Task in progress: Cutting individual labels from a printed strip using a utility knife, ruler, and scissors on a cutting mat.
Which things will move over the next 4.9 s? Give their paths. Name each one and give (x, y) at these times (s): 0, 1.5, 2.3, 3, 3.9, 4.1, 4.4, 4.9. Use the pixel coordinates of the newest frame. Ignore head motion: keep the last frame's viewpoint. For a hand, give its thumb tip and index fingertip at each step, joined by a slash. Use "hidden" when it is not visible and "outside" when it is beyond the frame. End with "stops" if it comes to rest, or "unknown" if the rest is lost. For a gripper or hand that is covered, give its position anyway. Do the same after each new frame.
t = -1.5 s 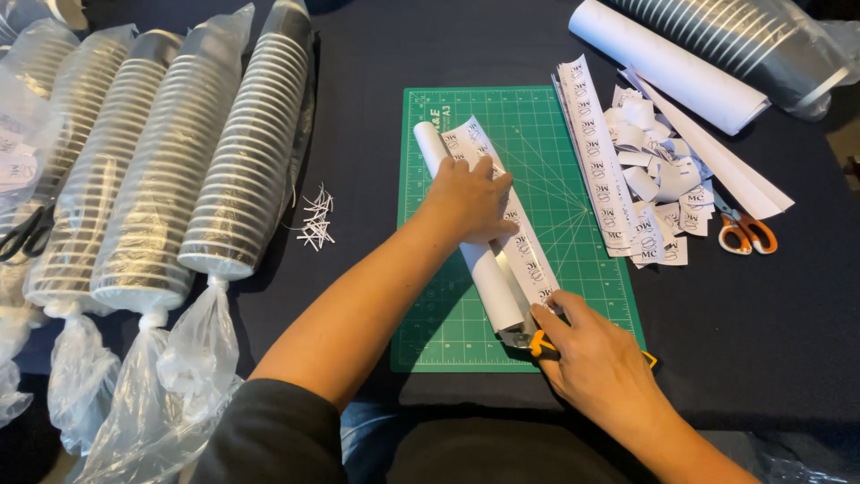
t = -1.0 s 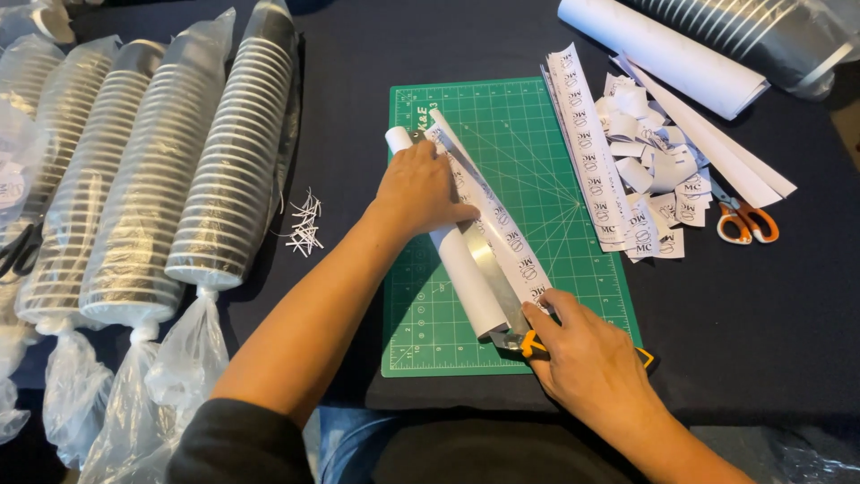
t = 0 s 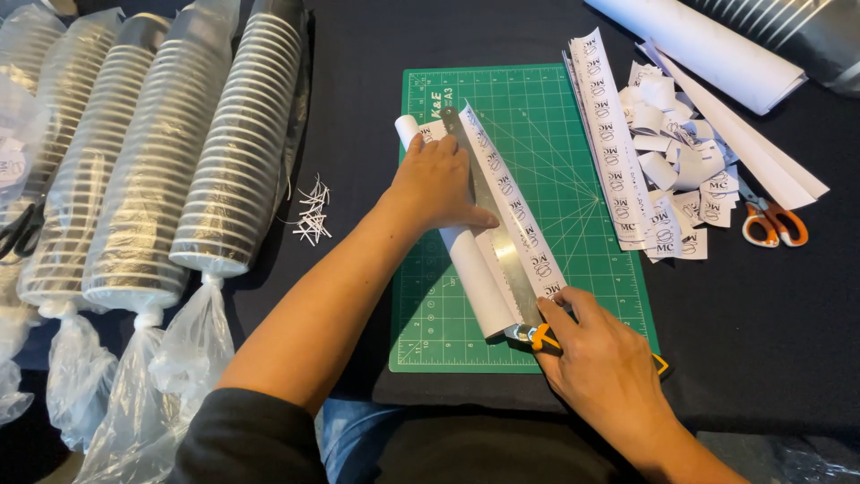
yellow and black utility knife: (547, 339) (548, 339) (553, 351) (552, 349) (551, 350) (549, 349) (549, 349) (587, 323)
left hand: (500, 224)/(461, 167) (493, 217)/(462, 145) (493, 221)/(461, 148) (492, 221)/(461, 150) (493, 222)/(462, 147) (493, 223)/(461, 153) (494, 224)/(461, 154) (504, 235)/(469, 175)
right hand: (546, 345)/(544, 303) (550, 340)/(548, 309) (559, 340)/(557, 325) (558, 335)/(560, 331) (557, 343)/(558, 328) (554, 345)/(554, 323) (552, 343)/(553, 321) (557, 334)/(572, 324)

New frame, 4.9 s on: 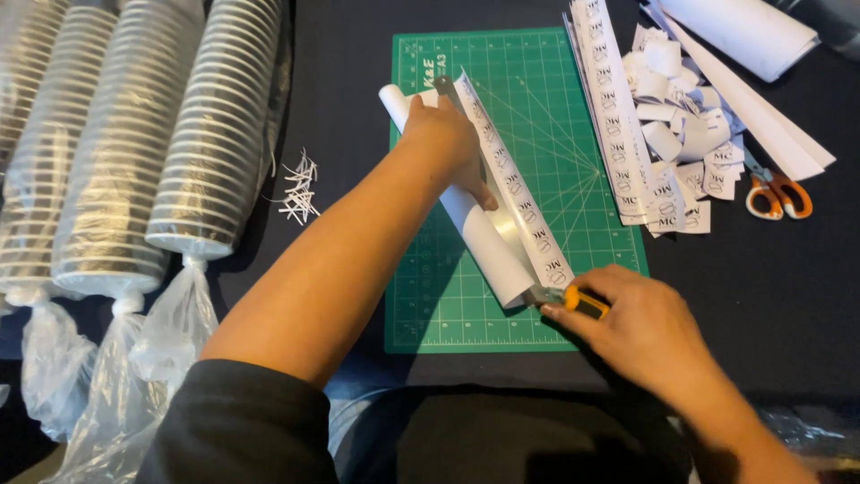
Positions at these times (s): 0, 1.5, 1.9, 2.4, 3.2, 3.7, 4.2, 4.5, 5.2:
yellow and black utility knife: (586, 301) (474, 106) (469, 107) (463, 101) (493, 163) (526, 234) (556, 291) (571, 328) (567, 244)
left hand: (501, 211)/(463, 149) (474, 181)/(462, 125) (468, 178)/(463, 119) (476, 167)/(462, 118) (478, 172)/(458, 125) (472, 181)/(459, 127) (502, 212)/(467, 135) (503, 214)/(467, 140) (501, 208)/(456, 125)
right hand: (556, 313)/(571, 303) (484, 131)/(471, 87) (478, 132)/(463, 93) (474, 131)/(463, 91) (509, 195)/(496, 153) (543, 263)/(526, 217) (581, 354)/(559, 282) (599, 397)/(580, 322) (559, 272)/(578, 264)

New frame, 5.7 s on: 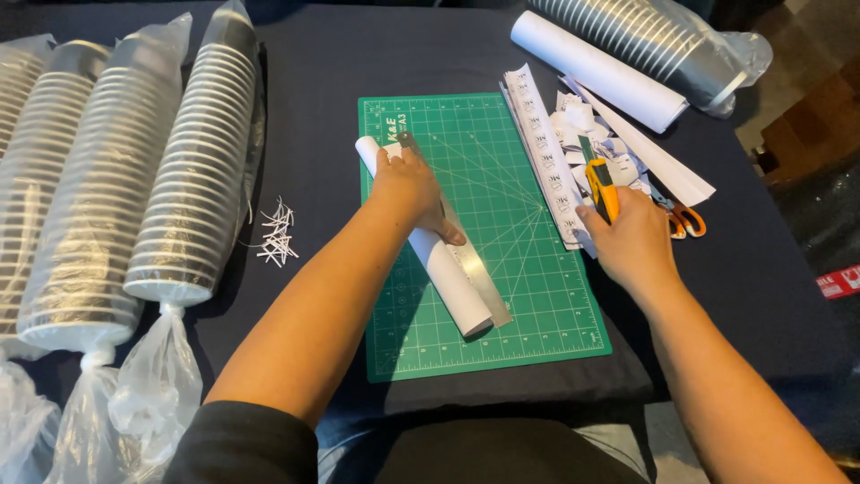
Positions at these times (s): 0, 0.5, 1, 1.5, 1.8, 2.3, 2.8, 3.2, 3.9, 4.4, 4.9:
yellow and black utility knife: (602, 188) (490, 291) (500, 279) (522, 262) (522, 262) (509, 277) (506, 283) (504, 282) (511, 325) (510, 319) (507, 319)
steel ruler: (454, 229) (444, 218) (455, 210) (469, 203) (465, 207) (456, 216) (454, 220) stops
curled printed label sheet: (425, 238) (417, 240) (435, 234) (446, 232) (440, 234) stops
left hand: (465, 244)/(419, 173) (428, 224)/(416, 218) (446, 235)/(418, 187) (447, 237)/(448, 223) (430, 235)/(414, 237) (441, 201)/(409, 171) (444, 198)/(409, 163) (445, 196)/(410, 159) stops
right hand: (582, 215)/(601, 215) (492, 310)/(495, 294) (500, 304)/(507, 287) (511, 291)/(526, 271) (514, 290)/(525, 276) (504, 298)/(511, 276) (505, 299)/(508, 274) (506, 298)/(505, 271) (522, 338)/(530, 318) (525, 329)/(538, 324) (518, 334)/(536, 318)

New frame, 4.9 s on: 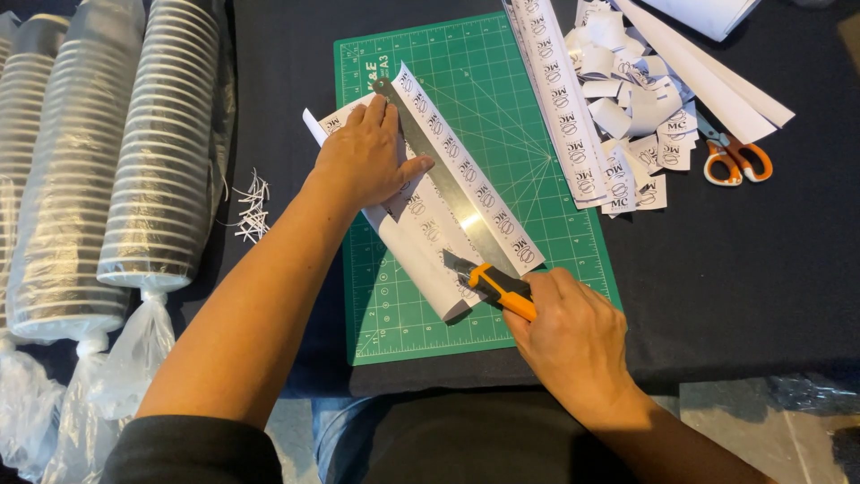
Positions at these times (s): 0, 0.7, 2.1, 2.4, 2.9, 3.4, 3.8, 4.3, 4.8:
yellow and black utility knife: (501, 290) (507, 288) (400, 100) (396, 101) (405, 117) (442, 172) (477, 223) (520, 269) (558, 317)
left hand: (433, 159)/(391, 103) (449, 194)/(391, 112) (421, 150)/(395, 118) (418, 146)/(395, 118) (421, 144)/(391, 112) (440, 186)/(401, 130) (448, 196)/(406, 133) (454, 198)/(412, 138) (456, 196)/(411, 136)
right hand: (515, 307)/(533, 290) (516, 304)/(538, 293) (415, 122)/(400, 90) (412, 119)/(393, 86) (427, 139)/(415, 121) (464, 196)/(449, 163) (499, 249)/(482, 208) (549, 321)/(522, 253) (590, 377)/(565, 306)

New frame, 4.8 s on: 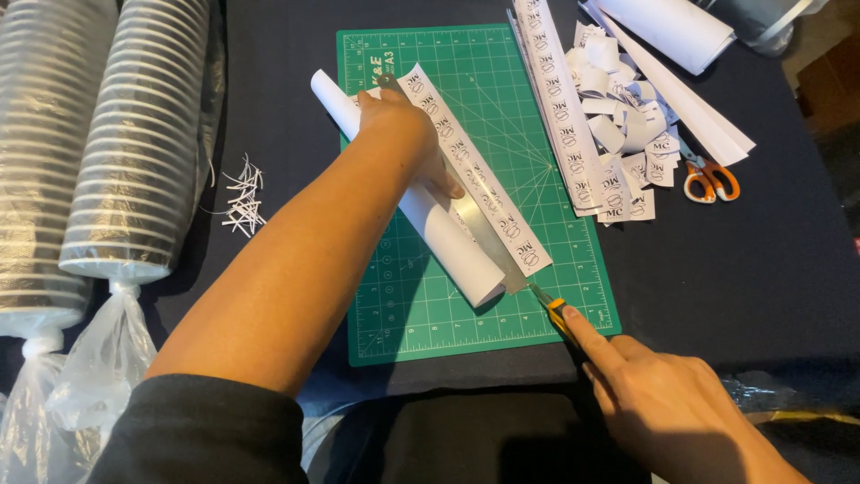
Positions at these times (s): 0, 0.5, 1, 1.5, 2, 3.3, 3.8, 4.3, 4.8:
yellow and black utility knife: (562, 319) (543, 235) (627, 154) (518, 257) (512, 263) (509, 291) (507, 299) (511, 305) (512, 313)
steel ruler: (454, 188) (457, 188) (455, 186) (462, 173) (467, 171) (456, 183) (457, 185) (462, 190) (462, 189)
curled printed label sheet: (419, 192) (419, 201) (414, 199) (430, 190) (441, 192) (431, 199) stops
printed label strip: (474, 171) (470, 172) (584, 98) (577, 101) stops
left hand: (466, 197)/(417, 135) (465, 189)/(401, 119) (415, 169)/(384, 118) (377, 173)/(361, 124) (392, 210)/(393, 216) (444, 152)/(412, 100) stops
right hand: (592, 376)/(568, 308) (538, 261)/(564, 263) (600, 190)/(611, 204) (517, 272)/(526, 249) (519, 284)/(526, 257) (516, 308)/(514, 263) (518, 313)/(514, 271) (523, 315)/(525, 287) (523, 317)/(531, 303)

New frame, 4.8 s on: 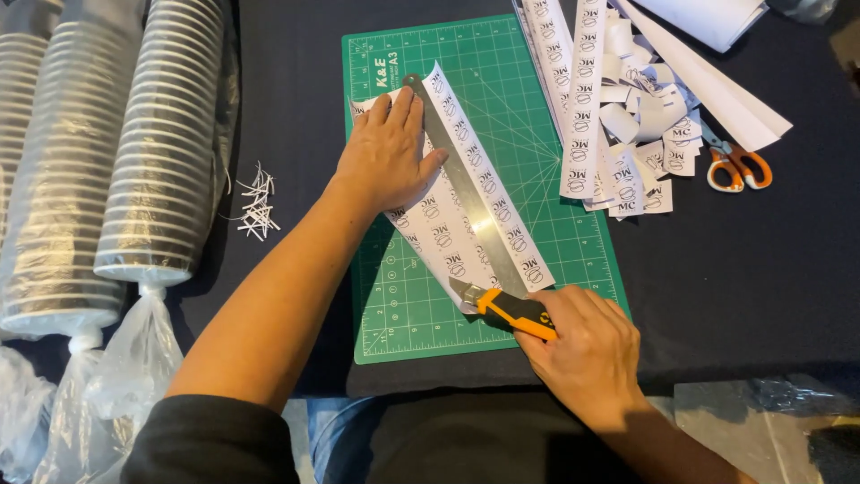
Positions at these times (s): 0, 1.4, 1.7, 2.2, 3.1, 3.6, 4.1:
yellow and black utility knife: (515, 313) (512, 313) (510, 314) (513, 311) (511, 311) (543, 300) (481, 137)
left hand: (446, 152)/(417, 98) (445, 150)/(417, 98) (445, 152)/(416, 97) (446, 152)/(416, 100) (459, 172)/(418, 96) (462, 208)/(421, 99) (465, 211)/(415, 118)
right hand: (526, 317)/(534, 303) (523, 313)/(532, 307) (520, 315)/(531, 311) (521, 320)/(533, 311) (520, 314)/(532, 311) (543, 321)/(546, 288) (482, 181)/(475, 122)

